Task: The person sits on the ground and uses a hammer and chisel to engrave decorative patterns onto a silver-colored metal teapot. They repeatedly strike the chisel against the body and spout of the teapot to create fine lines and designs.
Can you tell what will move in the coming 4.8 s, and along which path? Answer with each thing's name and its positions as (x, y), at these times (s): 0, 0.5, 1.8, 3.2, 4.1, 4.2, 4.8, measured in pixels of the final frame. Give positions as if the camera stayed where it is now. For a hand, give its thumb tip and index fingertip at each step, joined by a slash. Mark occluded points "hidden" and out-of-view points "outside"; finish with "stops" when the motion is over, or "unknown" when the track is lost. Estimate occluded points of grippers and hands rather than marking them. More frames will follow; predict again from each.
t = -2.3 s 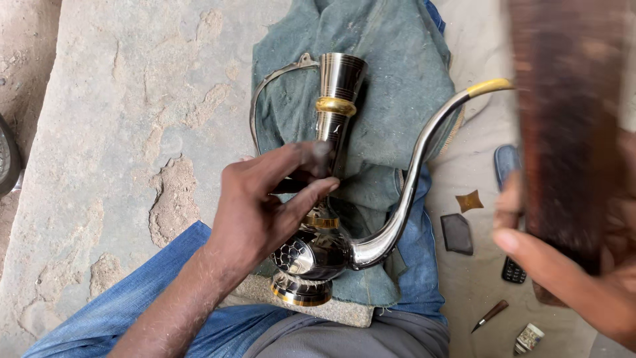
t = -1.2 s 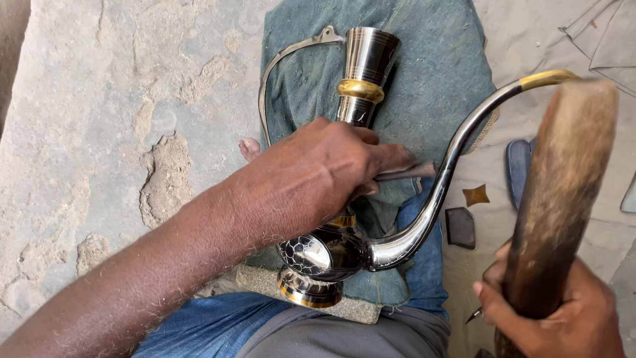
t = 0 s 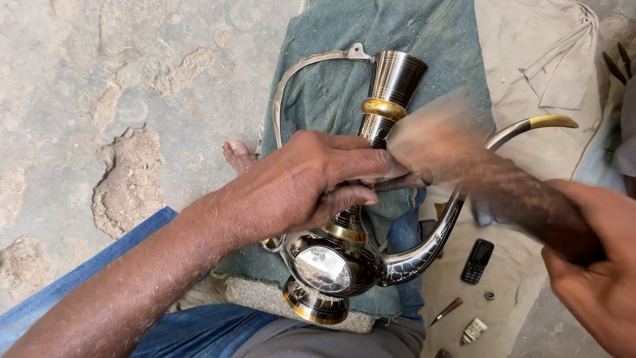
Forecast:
silver metal teapot with gold trim: (348, 221) (348, 221) (348, 221) (348, 221) (347, 216) (353, 225) (352, 258)
small steel chisel: (396, 183) (359, 151) (368, 151) (257, 106) (267, 141) (283, 149) (360, 195)
wooden stick mallet: (502, 189) (497, 116) (577, 87) (426, 256) hidden hidden (486, 325)
left hand: (378, 200)/(411, 161) (360, 191)/(356, 142) (363, 189)/(374, 141) (276, 129)/(262, 94) (275, 157)/(279, 162) (292, 167)/(298, 174) (357, 212)/(371, 200)
right hand: (550, 235)/(558, 192) (577, 160)/(596, 139) outside (404, 258)/(423, 222) (379, 246)/(367, 230) (383, 268)/(373, 253) (316, 311)/(336, 293)

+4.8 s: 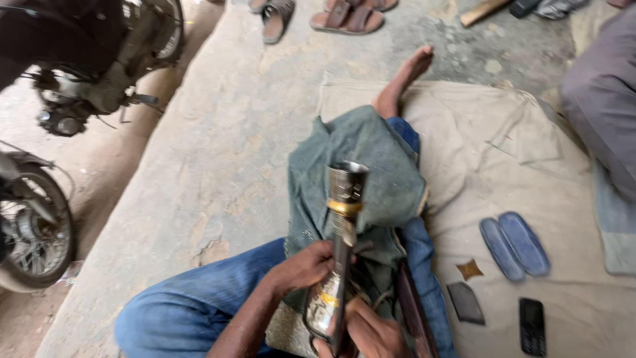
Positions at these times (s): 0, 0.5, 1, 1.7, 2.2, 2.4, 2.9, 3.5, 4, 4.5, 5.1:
silver metal teapot with gold trim: (336, 278) (331, 264) (323, 253) (301, 261) (332, 262) (335, 254) (327, 272) stops
small steel chisel: (356, 249) (362, 252) (344, 235) (266, 240) (324, 270) (326, 266) (323, 260) (324, 200) (338, 194) (342, 193) (330, 187)
wooden stick mallet: (414, 313) (414, 313) (414, 313) (363, 303) (417, 310) (441, 312) (439, 299) (484, 252) (453, 139) (367, 124) (493, 100)
left hand: (354, 261)/(367, 253) (364, 258)/(366, 257) (339, 243)/(352, 237) (264, 250)/(281, 248) (324, 285)/(339, 278) (325, 281)/(341, 278) (315, 271)/(328, 265) (326, 224)/(327, 195) (336, 218)/(342, 176) (338, 214)/(344, 179) (336, 212)/(323, 171)
right hand: (325, 335)/(338, 318) (291, 320)/(303, 291) (309, 276)/(308, 276) (411, 298)/(403, 259) (457, 345)/(469, 293) (454, 327)/(462, 285) (447, 298)/(452, 283) (492, 308)/(515, 262) (522, 194)/(520, 167) (447, 147)/(425, 115) (594, 116)/(578, 70)

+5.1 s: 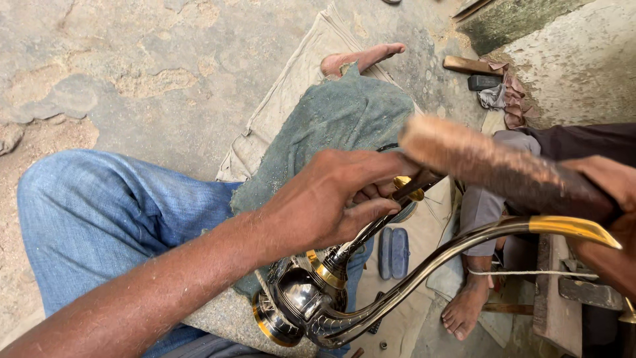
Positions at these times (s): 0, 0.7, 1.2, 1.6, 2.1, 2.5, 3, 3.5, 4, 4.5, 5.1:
small steel chisel: (415, 186) (395, 181) (432, 220) (420, 236) (417, 255) (415, 258) (389, 194) (373, 203) (361, 195) (350, 185) (393, 210)
wooden stick mallet: (517, 174) (593, 166) (523, 245) (494, 270) (438, 287) (497, 340) (510, 287) (464, 158) (486, 151) (467, 177) (532, 220)
left hand: (397, 213)/(423, 165) (386, 215)/(406, 165) (400, 231)/(440, 209) (399, 235)/(433, 224) (379, 231)/(441, 248) (382, 235)/(430, 252) (372, 221)/(395, 190) (361, 223)/(385, 199) (355, 219)/(373, 187) (349, 217)/(354, 189) (379, 232)/(403, 201)
right hand: (549, 222)/(562, 187) (527, 224)/(542, 199) (454, 283)/(471, 278) (445, 295)/(465, 273) (438, 303)/(459, 299) (435, 298)/(455, 298) (468, 311)/(488, 285) (494, 230)/(497, 202) (503, 211)/(495, 182) (496, 208)/(508, 178) (484, 231)/(499, 202)

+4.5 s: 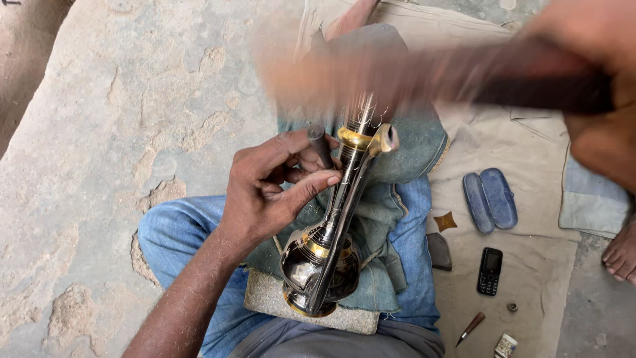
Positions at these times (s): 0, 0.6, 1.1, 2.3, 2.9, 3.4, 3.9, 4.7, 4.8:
small steel chisel: (322, 149) (353, 158) (379, 166) (336, 155) (361, 173) (348, 175) (331, 162) (333, 170) (331, 168)
wooden stick mallet: (457, 78) (618, 82) (526, 169) (582, 221) (517, 193) (583, 180) (489, 126) (388, 113) (404, 48)
left hand: (334, 180)/(329, 151) (349, 186)/(359, 145) (354, 189)/(375, 162) (333, 174)/(349, 151) (345, 194)/(361, 161) (342, 196)/(361, 169) (330, 189)/(338, 149) (330, 193)/(337, 159) (332, 195)/(339, 164)
right hand: (520, 96)/(512, 49) (539, 131)/(557, 80) (505, 237)/(524, 213) (513, 256)/(534, 236) (561, 222)/(567, 193) (543, 198)/(553, 200) (524, 187)/(527, 164) (477, 106)/(435, 77) (469, 104)/(438, 58)

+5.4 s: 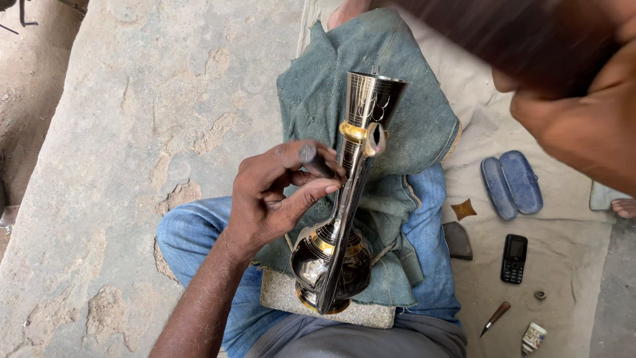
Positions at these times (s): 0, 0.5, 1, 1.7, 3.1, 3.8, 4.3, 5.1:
small steel chisel: (319, 165) (320, 158) (320, 151) (384, 184) (390, 211) (385, 221) (299, 132) (314, 130)
wooden stick mallet: (507, 35) (432, 63) (612, 86) (605, 113) (522, 210) (542, 228) (629, 187) outside
left hand: (330, 188)/(326, 148) (332, 185)/(324, 144) (335, 184)/(323, 140) (357, 200)/(383, 175) (361, 208)/(398, 195) (356, 215)/(392, 205) (311, 144)/(320, 119) (334, 159)/(318, 122)
right hand: (513, 89)/(484, 50) (536, 85)/(495, 69) (539, 76)/(520, 45) (532, 193)/(550, 173) (565, 213)/(575, 204) (564, 230)/(589, 222) (519, 216)/(544, 202) (610, 31)/outside

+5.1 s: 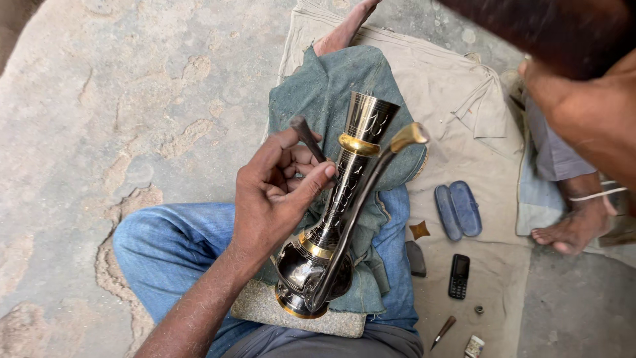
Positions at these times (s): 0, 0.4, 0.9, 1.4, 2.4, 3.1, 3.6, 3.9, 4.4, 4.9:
small steel chisel: (311, 143) (309, 144) (304, 152) (304, 154) (346, 183) (362, 194) (345, 189) (335, 178) (327, 178) (315, 180)
wooden stick mallet: (547, 30) (484, 39) (420, 49) (368, 56) (528, 178) (566, 204) (567, 259) (508, 155) (364, 83) (401, 85)
left hand: (327, 170)/(315, 137) (327, 167)/(311, 138) (319, 174)/(307, 137) (321, 176)/(309, 148) (334, 208)/(348, 179) (350, 208)/(369, 180) (335, 200)/(353, 178) (332, 200)/(340, 160) (324, 201)/(334, 169) (319, 205)/(320, 175)
right hand: (532, 97)/(546, 65) (538, 81)/(551, 57) (527, 101)/(540, 80) (502, 93)/(517, 67) (481, 244)/(504, 225) (504, 251)/(517, 204) (503, 243)/(519, 215) (485, 216)/(497, 193) (427, 131)/(397, 91) (440, 128)/(422, 86)

